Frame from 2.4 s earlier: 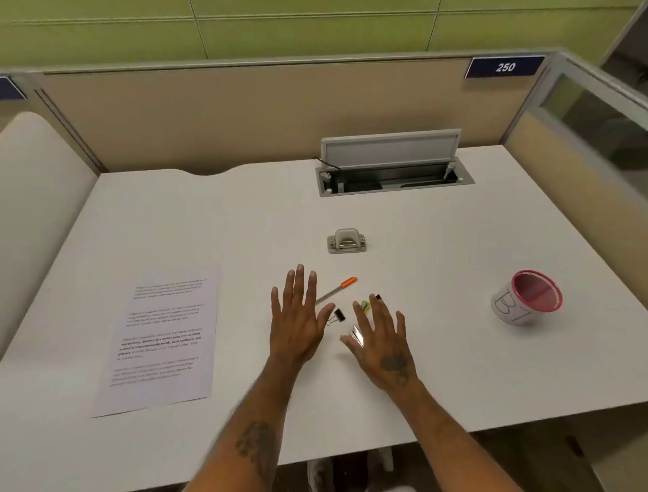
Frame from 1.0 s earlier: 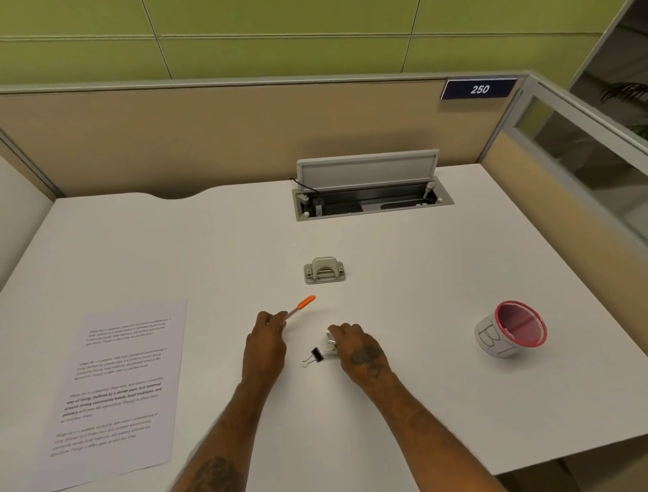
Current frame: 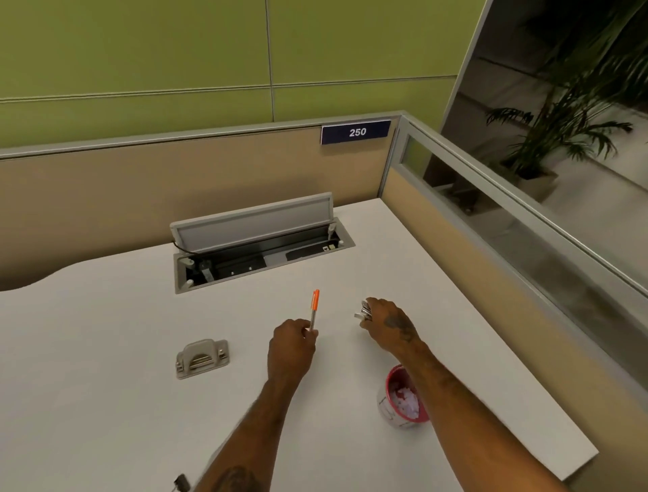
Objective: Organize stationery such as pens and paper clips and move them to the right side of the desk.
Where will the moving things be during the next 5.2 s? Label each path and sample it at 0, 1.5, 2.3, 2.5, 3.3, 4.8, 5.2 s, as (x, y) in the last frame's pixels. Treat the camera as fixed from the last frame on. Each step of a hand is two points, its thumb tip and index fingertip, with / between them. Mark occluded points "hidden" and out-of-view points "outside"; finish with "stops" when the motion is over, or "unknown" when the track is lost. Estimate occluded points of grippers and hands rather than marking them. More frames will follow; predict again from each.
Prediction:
pen with orange cap: (313, 313) (354, 306) stops
small silver stapler: (363, 311) (376, 296) (385, 300) stops
black binder clip: (181, 483) hidden (186, 488) outside (237, 441) (339, 318) (360, 313)
black binder clip: (209, 466) (209, 466) (209, 466) (209, 466) (275, 451) (385, 315) (383, 317)
left hand: (313, 329)/(310, 327) (323, 321)/(316, 314) outside/(187, 468) outside/(186, 479) (245, 446)/(240, 445) (347, 322)/(343, 312) (369, 315)/(362, 310)
right hand: (363, 322)/(367, 305) (379, 287)/(386, 276) outside/(229, 484) outside (275, 482)/(280, 469) (381, 317)/(379, 310) (381, 319)/(379, 315)

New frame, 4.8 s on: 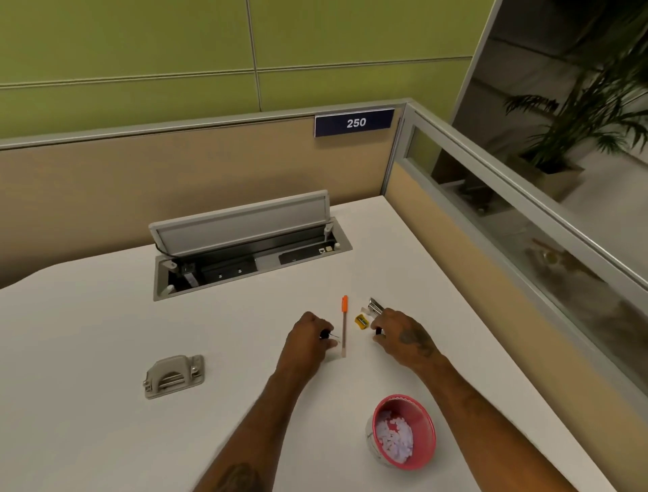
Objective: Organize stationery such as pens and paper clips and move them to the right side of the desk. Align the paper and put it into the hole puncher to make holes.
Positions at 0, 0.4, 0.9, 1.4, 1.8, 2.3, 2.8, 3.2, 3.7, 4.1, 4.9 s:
black binder clip: (326, 334) (352, 326) (362, 331) stops
left hand: (334, 338)/(331, 326) (362, 329)/(354, 322) (363, 334)/(361, 319) (293, 342)/(277, 301) (172, 434)/(142, 375) outside outside outside outside outside outside
right hand: (375, 332)/(373, 323) (375, 332)/(375, 328) (391, 331)/(389, 321) (347, 320)/(362, 292) (243, 393)/(276, 335) outside/(112, 438) outside outside outside outside outside

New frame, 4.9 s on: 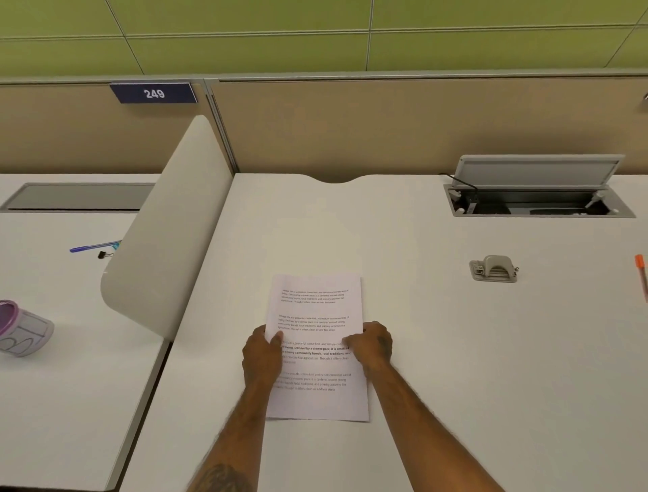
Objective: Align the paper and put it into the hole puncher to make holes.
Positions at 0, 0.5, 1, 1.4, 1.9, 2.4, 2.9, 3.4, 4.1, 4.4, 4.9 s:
printed paper sheets: (317, 345) (323, 349) (365, 326) (408, 333) (475, 369) (495, 369) (492, 347) (491, 334) (488, 330) (486, 326) (485, 324)
left hand: (280, 333)/(269, 329) (280, 330)/(272, 321) (303, 340)/(317, 345) (390, 361)/(380, 353) (454, 374)/(444, 365) (465, 353)/(454, 347) (451, 315)/(434, 302) (452, 302)/(436, 291) (451, 299)/(433, 291) (449, 297)/(432, 290) (445, 293)/(428, 287)
right hand: (345, 340)/(351, 335) (363, 343)/(359, 339) (409, 344)/(405, 336) (456, 366)/(451, 354) (620, 371)/(601, 349) (606, 372)/(595, 350) (587, 344)/(585, 326) (582, 328)/(578, 311) (580, 322)/(576, 307) (576, 316)/(572, 303) (574, 315)/(571, 301)

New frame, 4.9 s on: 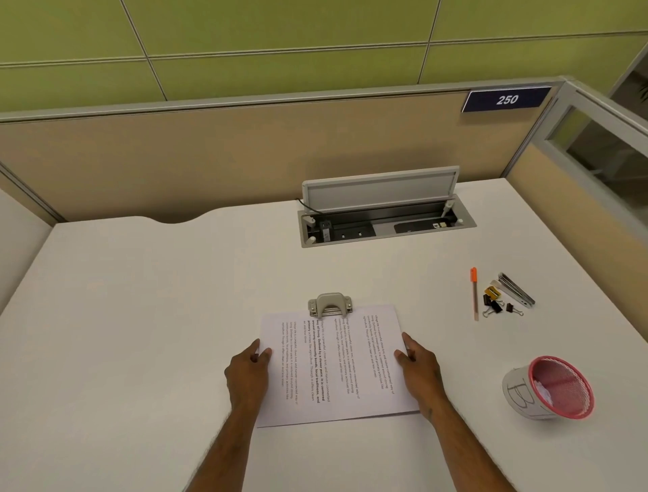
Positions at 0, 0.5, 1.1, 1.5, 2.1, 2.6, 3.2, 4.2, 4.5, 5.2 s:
left hand: (264, 350)/(255, 342) (267, 348)/(258, 342) (315, 371)/(295, 337) (313, 371)/(297, 341) (314, 371)/(297, 340) (315, 372)/(298, 343) (314, 370)/(298, 343) (312, 367)/(284, 340) (295, 365)/(256, 360) (276, 348)/(259, 345)
right hand: (399, 351)/(402, 333) (399, 349)/(398, 332) (398, 350)/(401, 334) (397, 350)/(411, 335) (300, 327)/(322, 293) (299, 324)/(322, 292) (300, 325)/(322, 293) (384, 353)/(410, 345) (382, 353)/(407, 348) (382, 356)/(402, 347)

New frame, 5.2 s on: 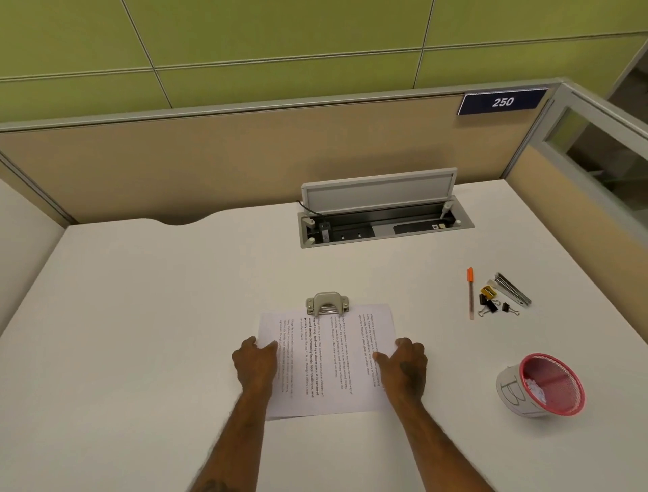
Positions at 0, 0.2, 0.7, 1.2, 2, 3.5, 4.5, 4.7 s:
printed paper sheets: (328, 359) (326, 360) (327, 358) (326, 361) (328, 365) (326, 371) (316, 421) (319, 436)
gray hole puncher: (327, 303) (327, 303) (327, 303) (327, 303) (327, 303) (325, 305) (325, 317) (325, 317)
left hand: (273, 344)/(257, 342) (271, 348)/(270, 350) (293, 357)/(266, 353) (262, 358)/(260, 357) (263, 372)/(264, 366) (262, 365)/(263, 361) (243, 445)/(245, 434) (250, 469)/(246, 458)
right hand: (376, 353)/(397, 345) (376, 353)/(397, 345) (375, 352)/(397, 344) (378, 349)/(399, 343) (389, 367)/(408, 360) (340, 313)/(341, 293) (423, 422)/(430, 429) (390, 466)/(385, 471)

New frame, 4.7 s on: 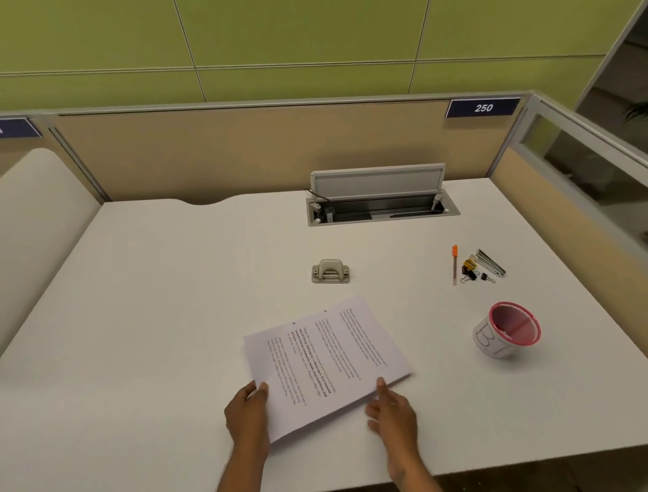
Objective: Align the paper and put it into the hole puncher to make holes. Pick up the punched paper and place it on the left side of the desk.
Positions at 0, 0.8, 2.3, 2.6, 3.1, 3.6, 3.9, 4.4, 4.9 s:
printed paper sheets: (322, 364) (323, 388) (314, 325) (315, 335) (311, 334) (309, 333) (310, 334) (300, 300) (296, 320)
left hand: (263, 389)/(260, 384) (271, 386)/(278, 396) (270, 330)/(272, 325) (273, 336)/(274, 329) (277, 339)/(273, 326) (276, 342)/(274, 329) (278, 345)/(275, 334) (262, 313)/(264, 304) (249, 315)/(231, 294)
right hand: (380, 382)/(377, 392) (360, 393)/(355, 380) (361, 323)/(359, 314) (356, 330)/(355, 312) (345, 335)/(343, 321) (342, 338)/(339, 325) (341, 339)/(339, 327) (341, 313)/(335, 307) (330, 322)/(339, 302)

